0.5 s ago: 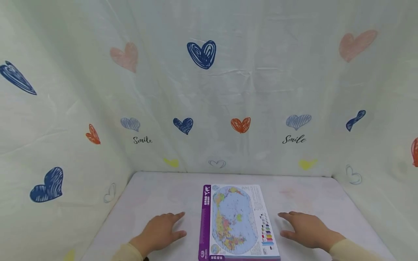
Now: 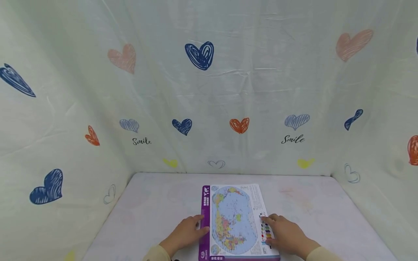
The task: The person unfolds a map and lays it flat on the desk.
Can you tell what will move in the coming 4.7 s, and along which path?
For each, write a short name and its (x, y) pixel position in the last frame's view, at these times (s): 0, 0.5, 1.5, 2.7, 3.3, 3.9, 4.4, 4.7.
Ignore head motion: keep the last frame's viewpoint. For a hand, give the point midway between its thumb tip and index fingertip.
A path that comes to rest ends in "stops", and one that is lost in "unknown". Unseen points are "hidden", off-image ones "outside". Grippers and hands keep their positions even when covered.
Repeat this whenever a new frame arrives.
folding world map with purple border: (236, 220) (237, 220) (236, 218) (240, 215) (239, 211) (241, 207) stops
left hand: (204, 225) (204, 224) (205, 230) (200, 227) (190, 226) (175, 225) (159, 226) (152, 224)
right hand: (263, 235) (263, 234) (264, 233) (272, 227) (287, 220) (296, 217) (311, 219) (320, 220)

